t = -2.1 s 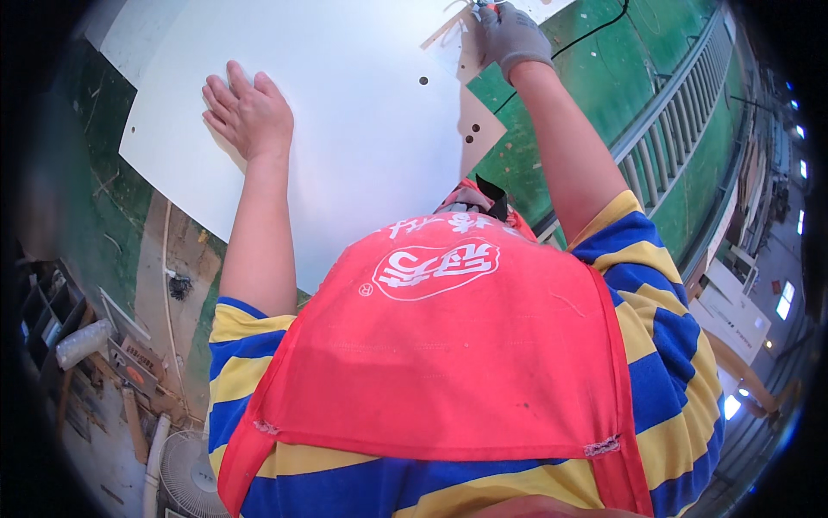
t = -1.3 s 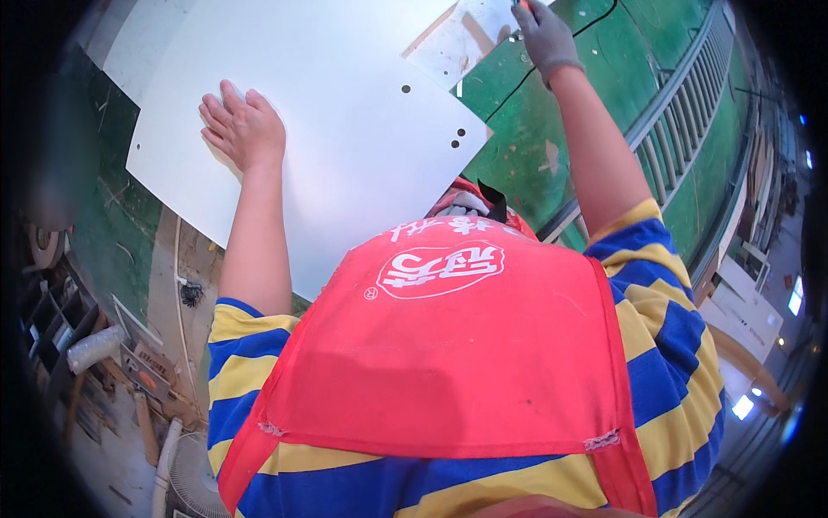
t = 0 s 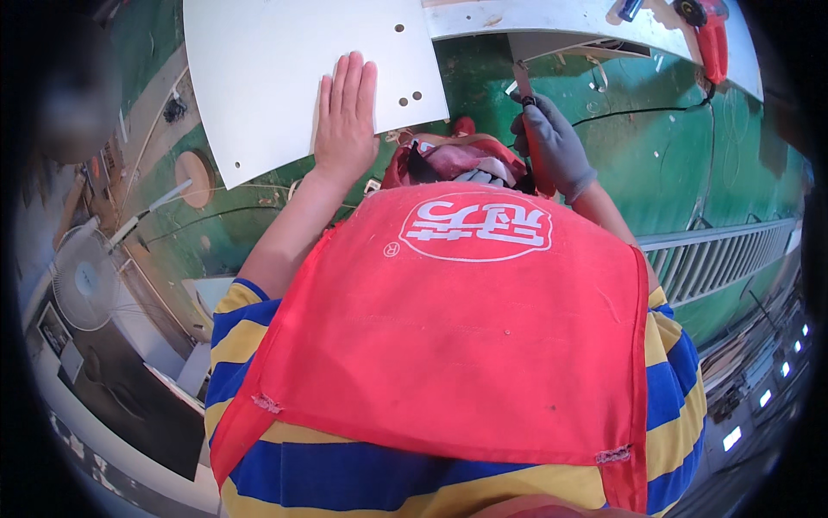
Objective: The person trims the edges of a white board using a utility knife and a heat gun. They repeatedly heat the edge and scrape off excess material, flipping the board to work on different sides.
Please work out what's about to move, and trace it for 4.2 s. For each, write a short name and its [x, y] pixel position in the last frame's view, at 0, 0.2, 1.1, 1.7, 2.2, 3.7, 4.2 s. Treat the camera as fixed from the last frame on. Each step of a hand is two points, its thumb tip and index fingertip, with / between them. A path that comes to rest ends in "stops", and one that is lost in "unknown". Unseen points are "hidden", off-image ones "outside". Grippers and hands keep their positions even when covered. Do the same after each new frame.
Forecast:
white notched board: [308, 65] [330, 96] stops
orange utility knife: [532, 127] [520, 120] [460, 92] [472, 85] [475, 127] [464, 114] [460, 115]
left hand: [365, 115]/[370, 64] [385, 117]/[365, 60] [324, 79]/[283, 51] stops
right hand: [527, 110]/[515, 99] [515, 111]/[502, 108] [457, 90]/[454, 84] [475, 81]/[470, 78] [475, 136]/[473, 118] [461, 126]/[460, 109] [456, 125]/[462, 111]

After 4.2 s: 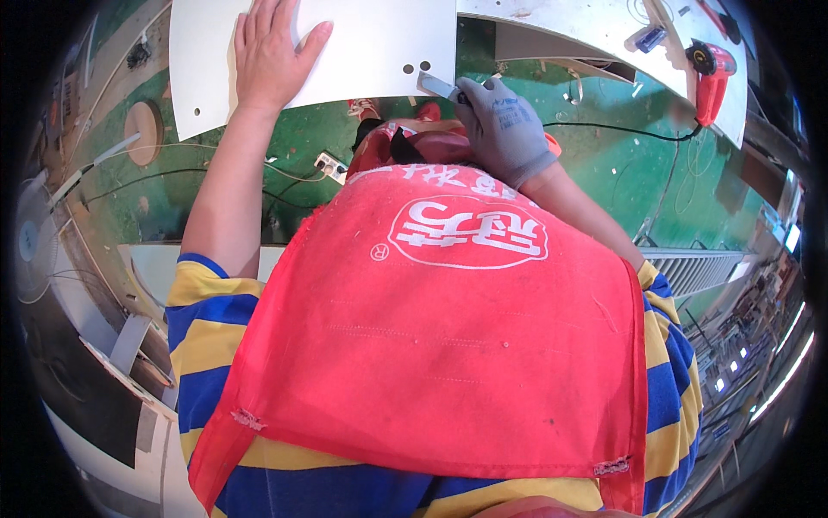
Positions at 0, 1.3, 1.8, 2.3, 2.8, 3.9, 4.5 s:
orange utility knife: [463, 98] [473, 85] [518, 78] [496, 129] [456, 34] hidden hidden
right hand: [457, 107]/[465, 95] [481, 98]/[481, 91] [518, 67]/[512, 45] [524, 85]/[490, 78] [457, 30]/[457, 8] [457, 47]/[450, 24] [454, 43]/[445, 21]

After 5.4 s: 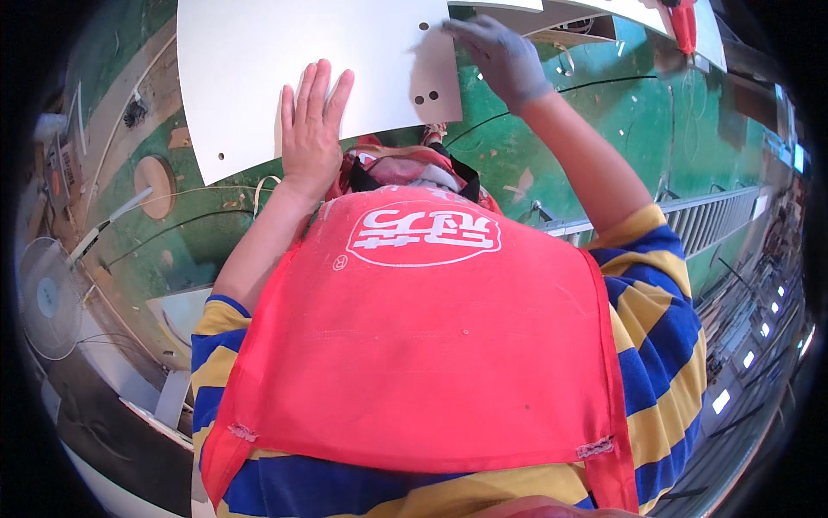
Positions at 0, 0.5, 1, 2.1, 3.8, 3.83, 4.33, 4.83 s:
white notched board: [310, 54] [310, 54] [310, 54] [310, 54] [310, 54] [310, 54] [310, 54] outside
orange utility knife: hidden hidden [511, 72] [532, 52] [524, 15] [502, 10] [578, 98] [607, 32]
left hand: [322, 120]/[351, 72] [318, 121]/[350, 72] [338, 122]/[365, 72] [354, 128]/[381, 79] [341, 141]/[367, 84] [340, 141]/[366, 84] [477, 68]/[471, 0] [503, 37]/[524, 12]
right hand: [467, 49]/[444, 31] [461, 50]/[442, 32] [508, 38]/[505, 18] [539, 11]/outside [523, 23]/[524, 3] [504, 24]/[502, 4] [596, 58]/[598, 49] [623, 8]/outside

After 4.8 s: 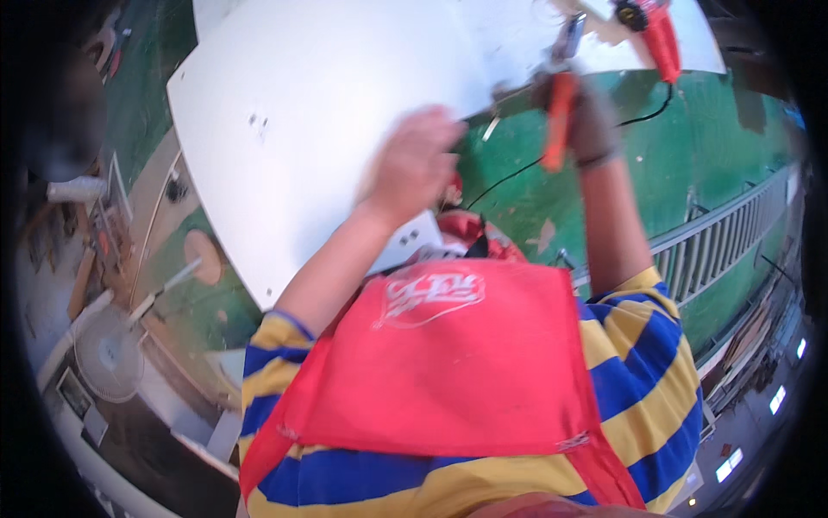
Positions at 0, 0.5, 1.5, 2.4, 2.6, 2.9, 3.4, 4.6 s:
white notched board: [310, 129] [305, 110] [310, 182] stops
orange utility knife: [560, 104] [488, 91] [464, 176] [429, 173] [428, 180] [444, 218] [437, 197] [413, 148]
left hand: [448, 158]/[459, 128] [379, 112]/[363, 77] [330, 122]/[304, 95] [331, 128]/[300, 103] [331, 125]/[302, 100] [303, 125]/[293, 105] stops
right hand: [572, 66]/[546, 63] [483, 67]/[468, 64] [448, 154]/[445, 135] [439, 181]/[431, 161] [437, 194]/[430, 174] [453, 229]/[444, 207] [446, 210]/[438, 190] [411, 160]/[421, 144]

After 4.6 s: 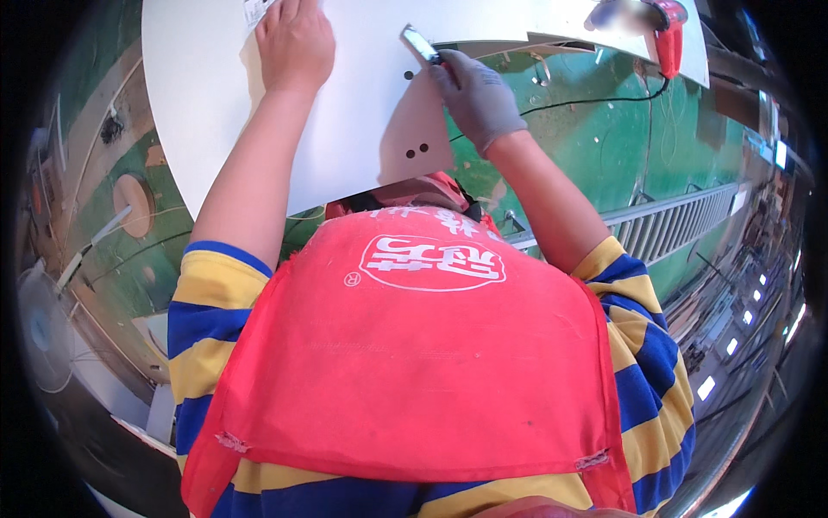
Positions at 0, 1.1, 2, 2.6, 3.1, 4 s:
white notched board: [298, 71] [289, 52] hidden hidden outside hidden
orange utility knife: [436, 60] [442, 124] [674, 49] hidden hidden hidden
left hand: [318, 11]/outside [194, 202]/[183, 210] unknown
right hand: [433, 69]/[441, 59] [435, 136]/[440, 101] [697, 13]/outside unknown

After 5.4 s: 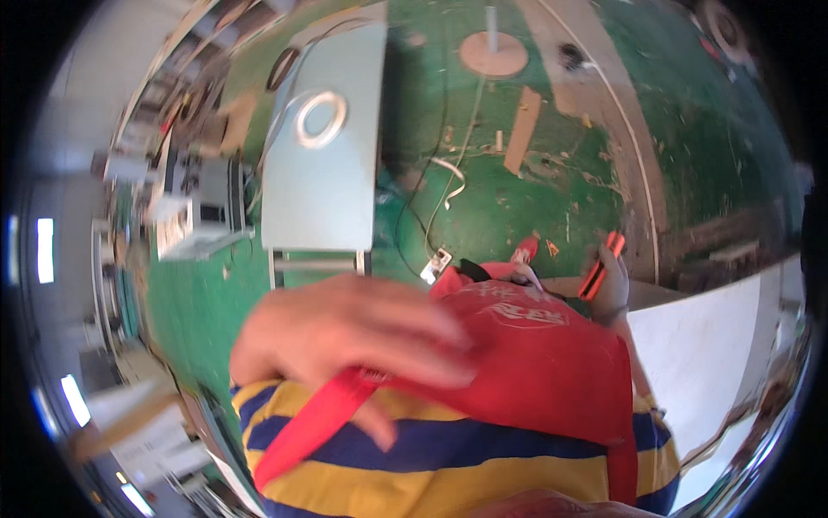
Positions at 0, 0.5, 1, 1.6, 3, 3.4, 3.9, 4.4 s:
orange utility knife: [603, 265] [635, 130] [691, 82] outside outside outside outside outside
right hand: [603, 248]/[593, 241] [633, 120]/[627, 119] [689, 73]/[686, 75] outside outside outside outside outside

